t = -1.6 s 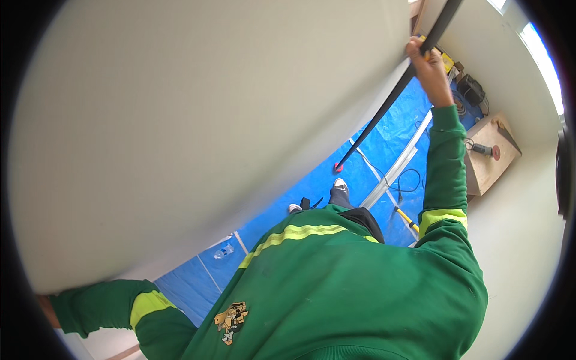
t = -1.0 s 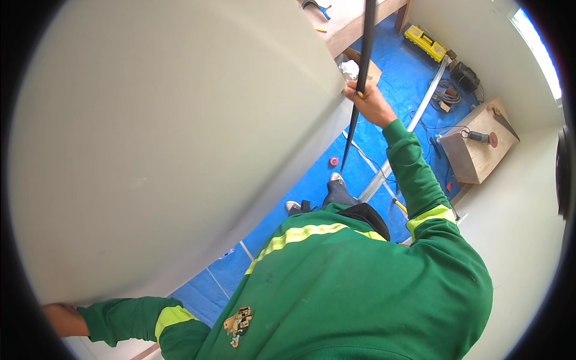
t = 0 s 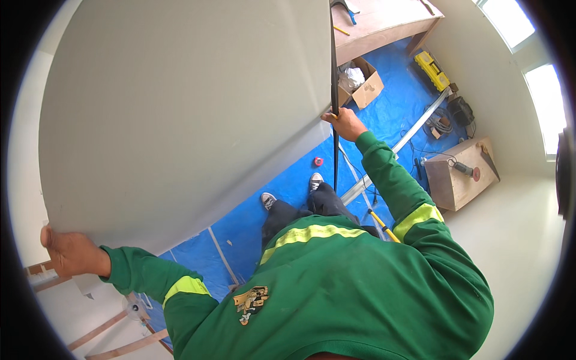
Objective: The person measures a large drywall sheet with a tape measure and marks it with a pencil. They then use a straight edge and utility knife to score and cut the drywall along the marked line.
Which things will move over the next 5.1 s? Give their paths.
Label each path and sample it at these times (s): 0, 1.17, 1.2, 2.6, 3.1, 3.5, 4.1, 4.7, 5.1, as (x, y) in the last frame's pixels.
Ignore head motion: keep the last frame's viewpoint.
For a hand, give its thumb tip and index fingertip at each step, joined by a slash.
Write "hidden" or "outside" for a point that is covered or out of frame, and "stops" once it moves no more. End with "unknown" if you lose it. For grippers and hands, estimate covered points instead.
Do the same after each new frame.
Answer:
large grey drywall sheet: (189, 117) (241, 119) (240, 119) (210, 110) (202, 121) (187, 132) stops
long black straight edge: (335, 99) (331, 126) (331, 125) (334, 77) (289, 204) (179, 152) (108, 183) (110, 197) (113, 202)
short yellow pencil: (334, 116) hidden hidden hidden hidden hidden (101, 212) (91, 192) (94, 191)
left hand: (43, 232)/(58, 223) (120, 131)/(126, 139) (124, 125)/(130, 134) (171, 50)/(160, 40) (143, 77)/(136, 72) (161, 177)/(149, 154) (175, 215)/(174, 214) (132, 201)/(134, 202) (124, 200)/(124, 202)
right hand: (322, 114)/(329, 118) (322, 111)/(323, 109) (321, 110)/(323, 108) (272, 139)/(274, 138) (244, 205)/(244, 204) (176, 183)/(177, 184) (102, 219)/(105, 217) (91, 200)/(97, 193) (90, 197)/(94, 191)

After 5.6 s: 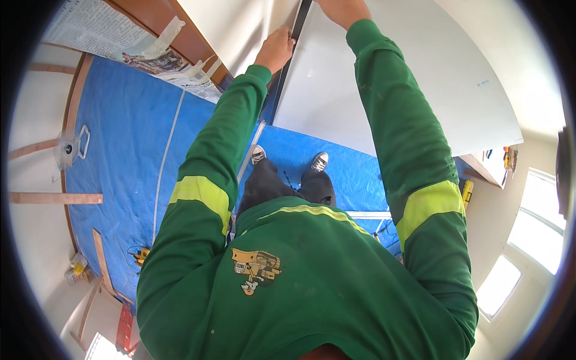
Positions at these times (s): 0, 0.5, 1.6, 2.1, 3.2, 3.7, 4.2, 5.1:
long black straight edge: (299, 25) outside outside outside (293, 35) (292, 37) (298, 36) outside
short yellow pencil: outside (318, 2) outside outside hidden hidden hidden outside
left hand: (294, 40)/(287, 37) (290, 39)/(287, 34) (286, 38)/(283, 33) (289, 38)/(283, 37) (291, 40)/(289, 36) (290, 51)/(289, 48) (291, 53)/(290, 47) outside
right hand: outside (308, 2)/(323, 13) outside outside outside outside unknown

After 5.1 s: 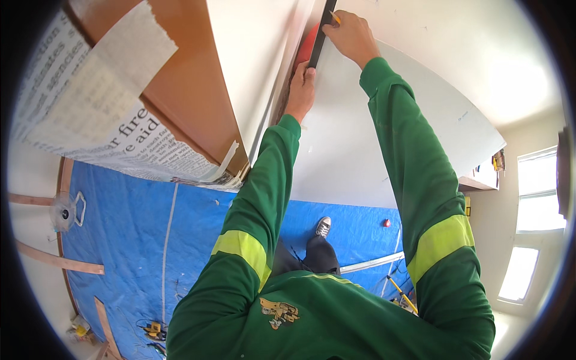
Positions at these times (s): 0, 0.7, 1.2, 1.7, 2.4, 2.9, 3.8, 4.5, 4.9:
long black straight edge: (319, 47) (301, 111) (294, 119) (293, 124) (303, 90) (301, 94) (298, 97) (324, 35) (321, 50)
short yellow pencil: (336, 17) hidden hidden hidden (349, 3) outside (350, 1) (336, 15) (388, 145)
left hand: (311, 68)/(311, 62) (295, 121)/(291, 103) (288, 130)/(286, 123) (285, 142)/(283, 138) (286, 147)/(283, 139) (288, 145)/(283, 136) (286, 146)/(283, 138) (318, 59)/(308, 51) (300, 61)/(296, 54)
right hand: (329, 26)/(334, 25) (334, 16)/(341, 17) unknown

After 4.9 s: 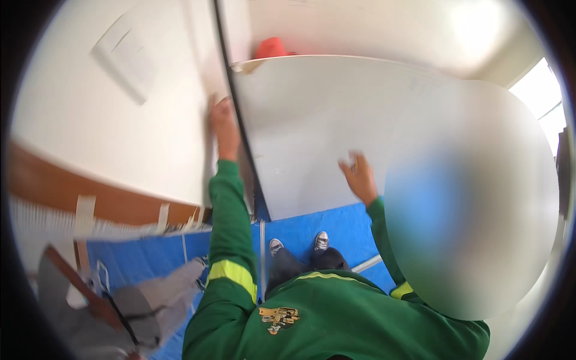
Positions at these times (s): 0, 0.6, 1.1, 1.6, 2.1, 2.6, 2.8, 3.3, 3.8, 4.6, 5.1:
long black straight edge: (232, 90) (263, 118) stops
short yellow pencil: (323, 147) (396, 243) (416, 275) (462, 215) (428, 126) hidden hidden hidden hidden hidden hidden
left hand: (226, 103)/(224, 96) (335, 259)/(339, 249) (411, 222)/(408, 216) (464, 215)/(460, 221) (430, 121)/(428, 124) (440, 177)/(437, 177) (458, 166)/(455, 166) (481, 135)/(481, 133) stops
right hand: (341, 164)/(351, 155) (353, 319)/(348, 320) (415, 278)/(411, 276) (463, 218)/(462, 219) (475, 214)/(473, 217) (493, 218)/(490, 220) (483, 218)/(480, 220) (476, 213)/(474, 217) (473, 170)/(472, 170) (459, 174)/(458, 174) (459, 169)/(457, 170)

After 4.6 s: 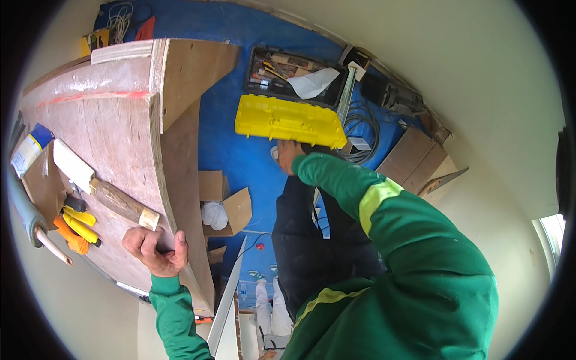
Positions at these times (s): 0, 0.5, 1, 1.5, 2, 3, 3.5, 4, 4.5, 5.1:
yellow and black utility knife: (275, 70) (275, 70) (268, 65) (291, 74) (305, 217) (262, 359) (280, 354) (288, 352) outside (228, 351)
left hand: (179, 231)/(158, 231) (174, 242)/(153, 239) (184, 258)/(154, 252) (189, 236)/(167, 232) (195, 217)/(178, 214) (262, 353)/(252, 347) (279, 351)/(269, 347) (289, 349)/(277, 342) (333, 273)/(333, 269) (305, 284)/(307, 283)
right hand: (281, 155)/(283, 140) (281, 91)/(280, 89) (274, 70)/(273, 65) (288, 76)/(295, 65) (306, 215)/(316, 188) (251, 357)/(260, 349) (278, 349)/(279, 342) (285, 349)/(290, 344) (253, 358)/(256, 354) (226, 349)/(227, 346)

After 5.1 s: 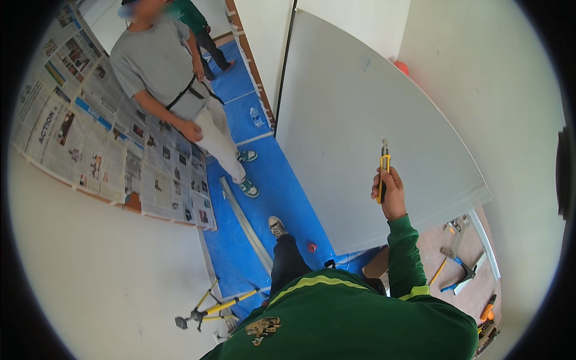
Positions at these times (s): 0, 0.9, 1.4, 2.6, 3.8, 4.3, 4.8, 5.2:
long black straight edge: (286, 58) (286, 58) (286, 58) (295, 63) (317, 27) (317, 27) (312, 29) (312, 29)
yellow and black utility knife: (383, 173) (344, 95) (349, 75) (261, 116) (280, 139) (285, 141) (289, 138) (286, 132)
left hand: (270, 291)/(271, 295) (244, 93)/(247, 93) (272, 35)/(276, 37) (307, 31)/(311, 28) (302, 34)/(304, 30) stops
right hand: (385, 171)/(378, 172) (344, 93)/(343, 96) (347, 73)/(348, 77) (260, 119)/(265, 122) (273, 142)/(270, 147) (278, 144)/(276, 149) (282, 141)/(280, 145) (279, 134)/(277, 139)

